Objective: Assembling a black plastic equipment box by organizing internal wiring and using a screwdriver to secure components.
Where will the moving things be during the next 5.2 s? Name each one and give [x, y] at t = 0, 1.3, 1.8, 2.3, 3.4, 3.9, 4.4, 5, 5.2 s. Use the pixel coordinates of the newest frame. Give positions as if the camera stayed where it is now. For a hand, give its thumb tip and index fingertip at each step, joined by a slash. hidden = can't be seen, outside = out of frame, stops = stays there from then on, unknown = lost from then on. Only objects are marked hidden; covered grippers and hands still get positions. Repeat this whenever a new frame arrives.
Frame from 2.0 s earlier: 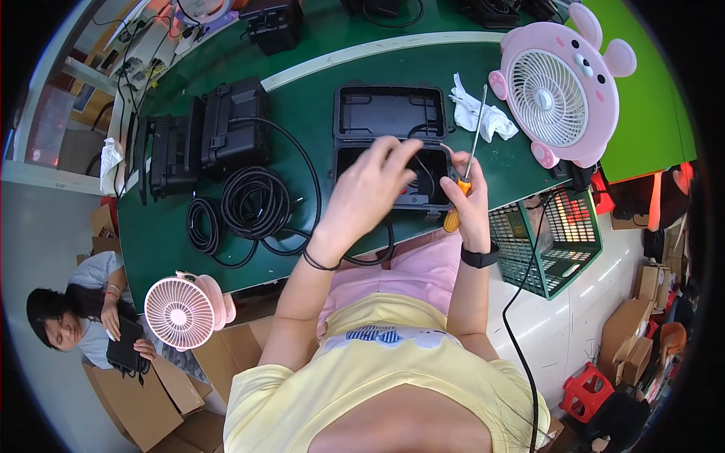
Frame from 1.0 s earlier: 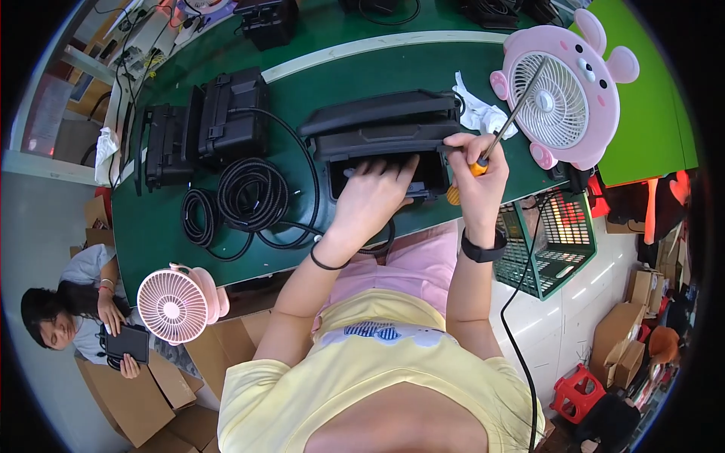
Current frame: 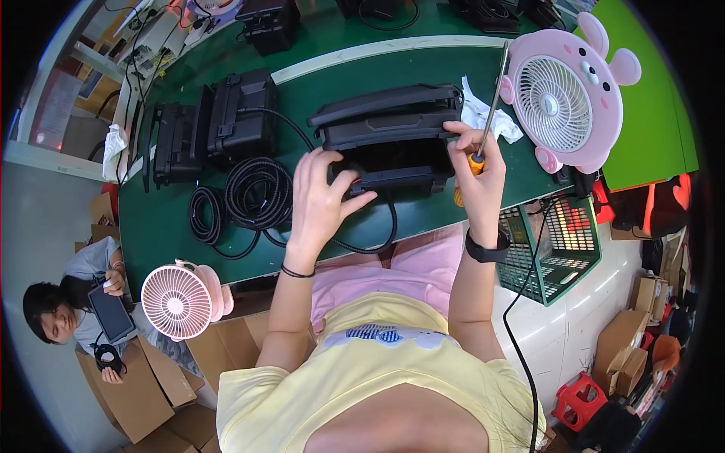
yellow-handled screwdriver: [483, 145] [481, 164] [463, 157] [465, 135] [428, 179] [420, 184] [414, 192] [410, 193] [408, 189]
black plastic equipment box: [389, 138] [385, 133] [384, 129] [383, 125] [373, 109] stops
left hand: [367, 192]/[349, 175] [353, 158]/[336, 143] [354, 144]/[311, 111] [355, 145]/[309, 110] [350, 132]/[307, 112] [359, 143]/[309, 115] [359, 146]/[310, 117] stops
right hand: [455, 145]/[461, 146] [462, 150]/[460, 144] [437, 151]/[438, 132] [434, 127]/[445, 111] [442, 204]/[438, 183] [434, 210]/[430, 187] [429, 223]/[421, 198] [420, 218]/[412, 201] [421, 224]/[418, 198]

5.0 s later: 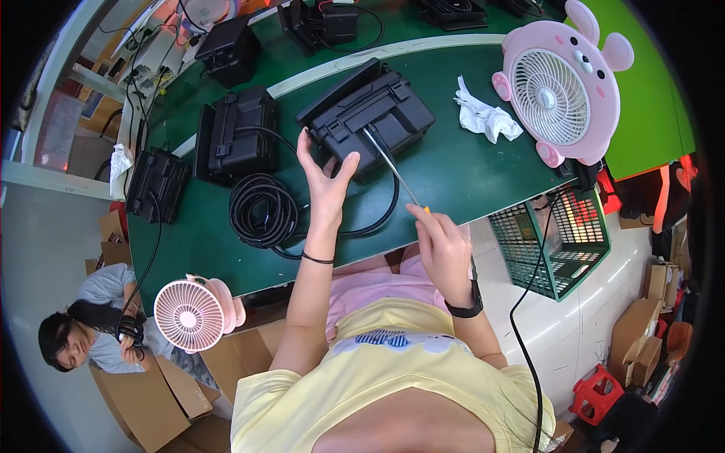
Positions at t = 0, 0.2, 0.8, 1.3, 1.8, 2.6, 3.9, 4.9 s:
yellow-handled screwdriver: [412, 198] [410, 195] [456, 124] [488, 124] [450, 131] [442, 133] [459, 137] [447, 121]
black plastic equipment box: [366, 117] [366, 118] [380, 175] [403, 167] [260, 118] [175, 167] stops
black plastic equipment box: [229, 51] [229, 51] [229, 51] [229, 51] [229, 51] [229, 51] [360, 119] [384, 134]
black plastic equipment box: [319, 24] [319, 24] [319, 24] [319, 24] [319, 24] [319, 24] [319, 24] [289, 44]
left hand: [357, 155]/[308, 131] [357, 160]/[308, 132] [364, 234]/[297, 176] [393, 203]/[334, 143] [292, 134]/[230, 157] [210, 145]/[179, 174] [428, 193]/[434, 168] [318, 75]/[317, 83]
right hand: [424, 222]/[415, 207] [425, 229]/[421, 203] [436, 134]/[441, 124] [463, 128]/[470, 121] [441, 141]/[444, 133] [436, 146]/[442, 137] [448, 143]/[452, 132] [442, 141]/[435, 132]

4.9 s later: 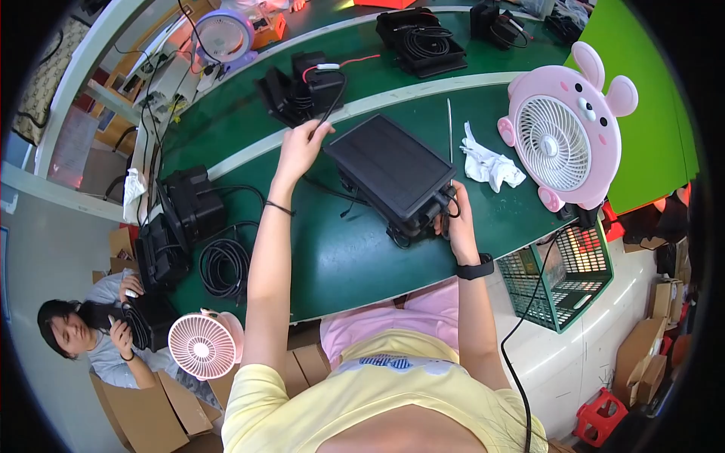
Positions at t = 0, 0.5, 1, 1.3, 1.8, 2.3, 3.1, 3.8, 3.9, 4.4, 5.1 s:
yellow-handled screwdriver: [452, 170] [472, 181] [476, 206] [486, 213] [484, 211] [482, 210] [482, 205] [460, 182] [457, 180] [476, 147] [513, 181]
black plastic equipment box: [392, 177] [396, 181] [405, 209] [416, 189] [406, 203] stops
black plastic equipment box: [301, 91] [271, 143] stops
coiled black cable: hidden hidden [402, 247] [402, 247] [305, 234] [297, 242] stops
left hand: [329, 123]/[328, 130] [328, 183]/[350, 152] [342, 192]/[329, 163] [396, 214]/[387, 187] [338, 243]/[309, 233] [363, 274]/[387, 265] [372, 247]/[358, 222] [422, 282]/[452, 251] [421, 276]/[447, 249] [417, 263]/[426, 243] [402, 275]/[379, 257]
right hand: [447, 191]/[441, 180] [461, 188]/[458, 178] [455, 221]/[465, 201] [459, 230]/[473, 211] [460, 227]/[473, 208] [460, 227]/[470, 207] [457, 222]/[467, 205] [437, 213]/[465, 182] [437, 200]/[458, 174] [453, 162]/[465, 147] [471, 190]/[494, 182]

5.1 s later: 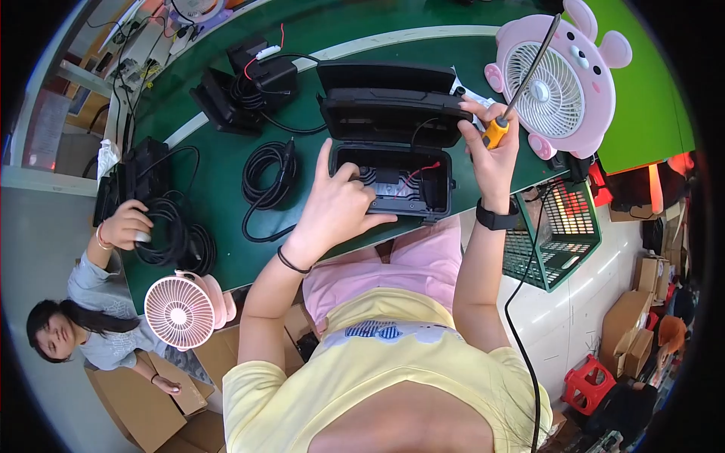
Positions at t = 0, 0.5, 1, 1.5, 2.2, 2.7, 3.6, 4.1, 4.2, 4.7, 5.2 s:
yellow-handled screwdriver: [505, 116] [510, 157] [490, 146] [487, 147] [482, 175] [465, 132] [436, 203] [423, 207] [425, 208] [422, 215] [414, 216]
black plastic equipment box: [391, 144] [392, 154] [389, 146] [390, 143] [384, 153] [382, 149] [359, 129] stops
left hand: [388, 217]/[362, 199] [383, 211]/[348, 183] [376, 177]/[330, 156] [370, 171]/[338, 139] [365, 182]/[342, 161] [344, 152]/[328, 129] [336, 149]/[307, 134] [341, 154]/[311, 135] [343, 157]/[314, 136] [343, 158]/[318, 144] [344, 159]/[319, 146]
right hand: [461, 123]/[485, 116] [457, 158]/[481, 155] [453, 145]/[465, 148] [449, 144]/[462, 150] [428, 179]/[453, 180] [432, 145]/[455, 148] [442, 221]/[445, 204] [435, 216]/[423, 203] [439, 212]/[420, 203] [435, 233]/[429, 211] [421, 234]/[422, 209]

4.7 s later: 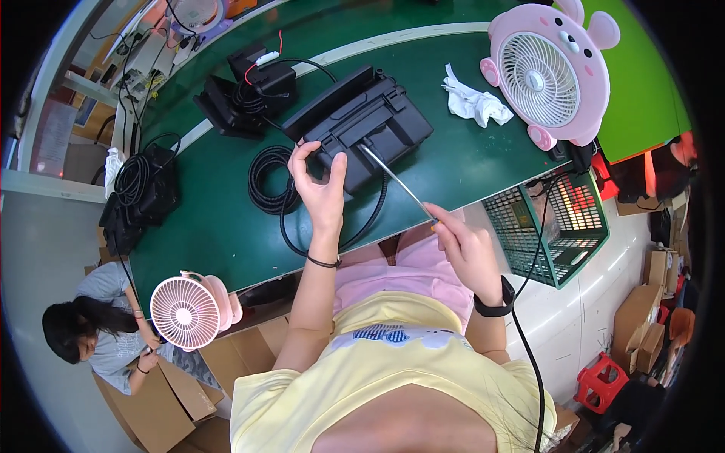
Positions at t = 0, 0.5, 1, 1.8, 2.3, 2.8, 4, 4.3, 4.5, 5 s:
yellow-handled screwdriver: [424, 210] [416, 211] [435, 217] [467, 129] [434, 127] [468, 139] [434, 138] [418, 140] [416, 139] [439, 157]
black plastic equipment box: [360, 128] [361, 129] [365, 144] [372, 140] [361, 182] [368, 201] [215, 210] [215, 219] [286, 223] [289, 222]
left hand: [344, 157]/[318, 144] [345, 158]/[320, 146] [314, 185]/[293, 182] [381, 142]/[359, 102] [362, 210]/[363, 184] [361, 240]/[293, 189] [227, 246]/[213, 211] [215, 245]/[216, 208] [253, 239]/[252, 192] [262, 250]/[251, 191]
right hand: [438, 227]/[431, 206] [424, 229]/[424, 204] [441, 244]/[440, 211] [450, 134]/[454, 127] [409, 143]/[421, 129] [434, 154]/[453, 142] [399, 154]/[414, 146] [382, 159]/[399, 149] [361, 173]/[390, 150] [375, 186]/[410, 164]

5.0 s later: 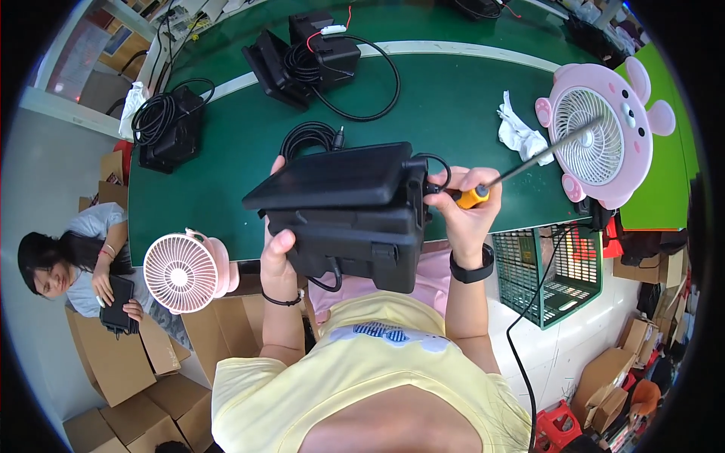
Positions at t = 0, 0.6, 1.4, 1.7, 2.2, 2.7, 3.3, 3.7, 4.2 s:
yellow-handled screwdriver: [492, 185] [476, 160] [466, 165] [463, 167] [467, 171] [466, 171] [464, 171] [473, 174] [511, 184]
black plastic equipment box: [346, 215] [335, 184] [217, 119] [219, 109] stops
black plastic equipment box: [302, 59] [302, 59] [302, 59] [302, 59] [302, 59] [302, 59] [305, 50] [330, 64] [425, 140]
coiled black cable: [310, 145] [310, 145] [310, 145] [310, 145] [312, 157] [230, 108] [196, 103] stops
left hand: [290, 231]/[284, 162] [320, 237]/[241, 163] [208, 137]/[197, 155] [212, 146]/[196, 164] [348, 192]/[360, 155] [189, 105]/[190, 94] [301, 64]/[248, 54] [292, 68]/[277, 53] [382, 94]/[384, 59]
right hand: [421, 194]/[462, 183] [437, 163]/[457, 161] [443, 166]/[449, 166] stops

